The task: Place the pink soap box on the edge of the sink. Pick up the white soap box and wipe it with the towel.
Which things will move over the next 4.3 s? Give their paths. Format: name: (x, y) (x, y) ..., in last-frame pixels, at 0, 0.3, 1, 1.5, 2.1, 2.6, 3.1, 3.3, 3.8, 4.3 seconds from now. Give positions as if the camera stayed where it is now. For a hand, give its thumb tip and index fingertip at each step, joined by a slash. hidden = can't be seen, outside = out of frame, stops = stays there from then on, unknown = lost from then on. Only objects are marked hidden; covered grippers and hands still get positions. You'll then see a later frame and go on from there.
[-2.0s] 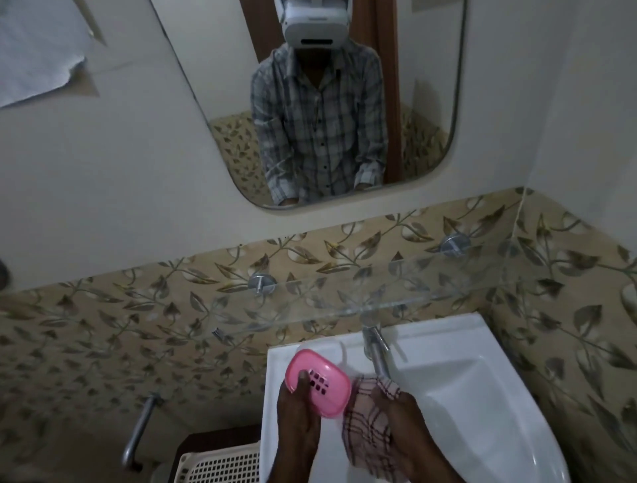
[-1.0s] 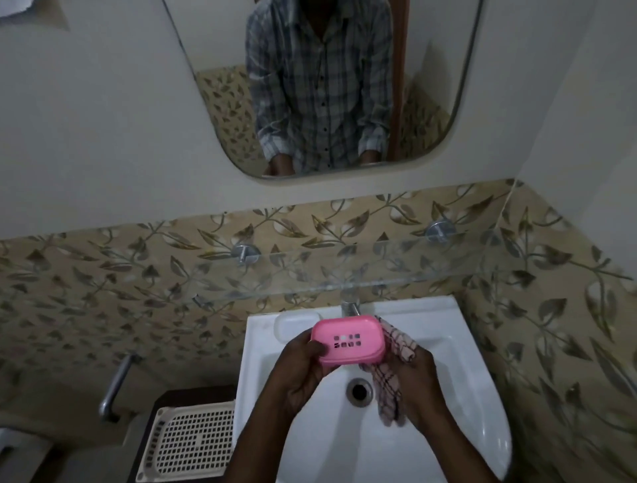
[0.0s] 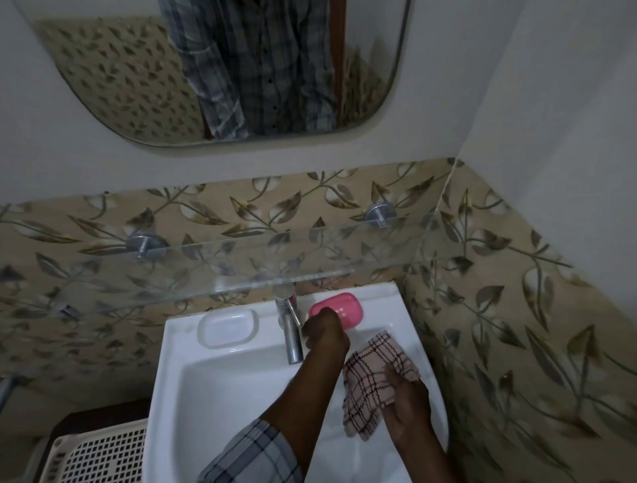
white patterned soap box lid: (228, 328) (228, 328) (228, 328) (234, 347) (244, 382) (258, 376) (267, 355) (257, 352) (238, 377) (250, 365)
checked towel: (373, 382) (371, 381) (352, 394) (320, 350) (283, 412) (339, 381) (278, 395) (268, 366) (257, 386) (258, 411)
left hand: (326, 310)/(323, 313) (330, 328)/(325, 316) (200, 333)/(188, 341) (198, 344)/(202, 329) (259, 395)/(275, 368) (283, 389)/(244, 362) (271, 354)/(269, 327) (245, 325)/(269, 328) (248, 330)/(267, 351) (237, 351)/(233, 319)
right hand: (387, 368)/(388, 365) (380, 366)/(379, 359) (361, 378)/(355, 376) (333, 339)/(324, 327) (278, 360)/(272, 350) (343, 357)/(332, 348) (276, 363)/(274, 349) (252, 397)/(258, 359) (263, 372)/(253, 375) (256, 366)/(248, 377)

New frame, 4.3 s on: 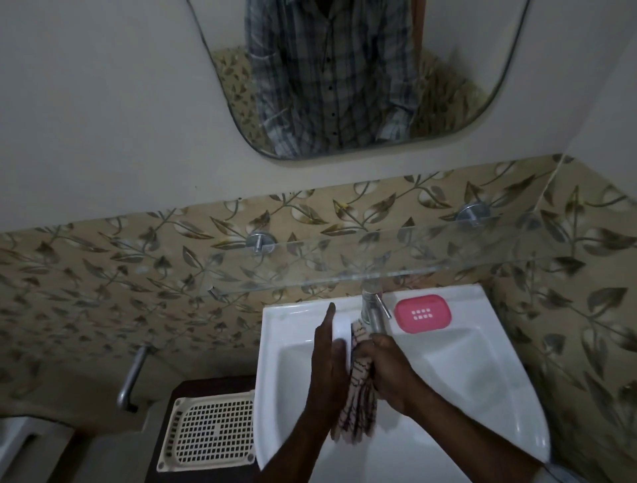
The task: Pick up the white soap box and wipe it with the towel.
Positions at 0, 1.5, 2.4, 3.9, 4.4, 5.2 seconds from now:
white patterned soap box lid: (347, 349) (332, 360) (336, 362) (339, 339) (329, 328) (329, 343)
checked towel: (359, 388) (338, 357) (356, 358) (364, 348) (365, 367) (358, 346)
left hand: (339, 334)/(331, 308) (320, 338)/(352, 344) (353, 366)/(353, 371) (351, 351)/(349, 354) (344, 337)/(338, 322) (339, 360)/(342, 341)
right hand: (355, 350)/(351, 358) (330, 355)/(324, 352) (354, 361)/(347, 328) (351, 337)/(338, 317) (350, 331)/(330, 322) (353, 350)/(346, 339)

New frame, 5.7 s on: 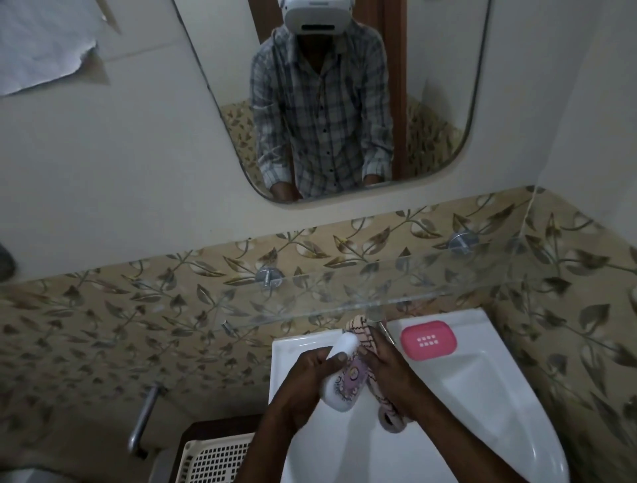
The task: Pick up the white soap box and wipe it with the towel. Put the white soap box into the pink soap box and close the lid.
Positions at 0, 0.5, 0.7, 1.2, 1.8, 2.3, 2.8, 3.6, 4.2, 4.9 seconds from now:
pink soap box base: (428, 340) (428, 340) (428, 340) (428, 340) (428, 340) (428, 340) (428, 340) (418, 340) (388, 370) (374, 301)
white patterned soap box lid: (343, 373) (347, 365) (328, 355) (297, 388) (313, 364) (421, 324) (422, 330) (428, 328) (391, 349) (368, 272)
checked towel: (374, 373) (365, 378) (350, 392) (345, 368) (329, 336) (317, 349) stops
left hand: (347, 356)/(351, 360) (344, 356)/(354, 354) (317, 350)/(332, 348) (276, 389)/(287, 373) (295, 363)/(306, 348) (373, 312)/(410, 314) (329, 350)/(361, 347) (365, 358)/(371, 359) (396, 366)/(371, 336) (335, 282)/(344, 267)
right hand: (360, 346)/(353, 327) (355, 355)/(356, 343) (345, 385)/(346, 361) (349, 351)/(351, 335) (338, 348)/(334, 333) (406, 347)/(420, 294) (436, 348)/(415, 308) (432, 354)/(426, 303) (402, 395)/(381, 322) (390, 289)/(395, 255)

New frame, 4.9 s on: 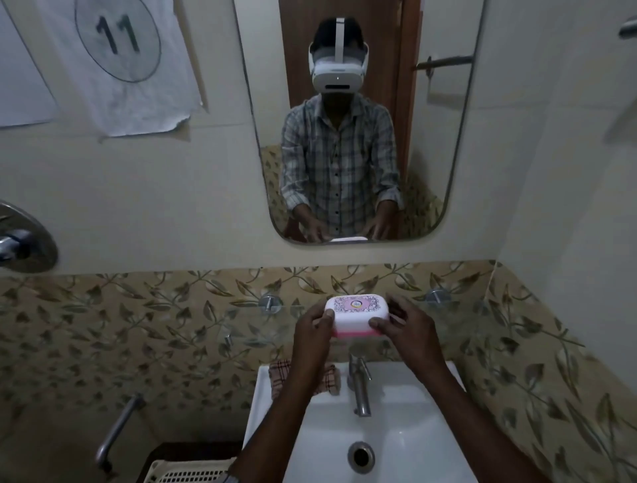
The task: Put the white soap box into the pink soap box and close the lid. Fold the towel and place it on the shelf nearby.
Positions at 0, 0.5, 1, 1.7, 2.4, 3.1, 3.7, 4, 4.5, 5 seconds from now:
checked towel: (302, 378) (302, 378) (302, 378) (300, 377) (298, 383) (312, 398) (317, 396) (320, 403) (318, 414) (241, 434)
left hand: (328, 313)/(338, 302) (335, 311)/(335, 300) (333, 313)/(334, 303) (280, 394)/(280, 396) (302, 386)/(292, 356) (295, 420)/(289, 419) (291, 395)/(292, 388) (279, 406)/(290, 400) (273, 393)/(283, 412) (198, 445)/(199, 443)
right hand: (372, 326)/(380, 299) (373, 323)/(376, 298) (372, 325)/(375, 302) (329, 394)/(324, 377) (299, 374)/(294, 366) (322, 353)/(321, 352) (352, 364)/(352, 349) (353, 369)/(350, 377) (346, 375)/(343, 384) (265, 403)/(266, 406)

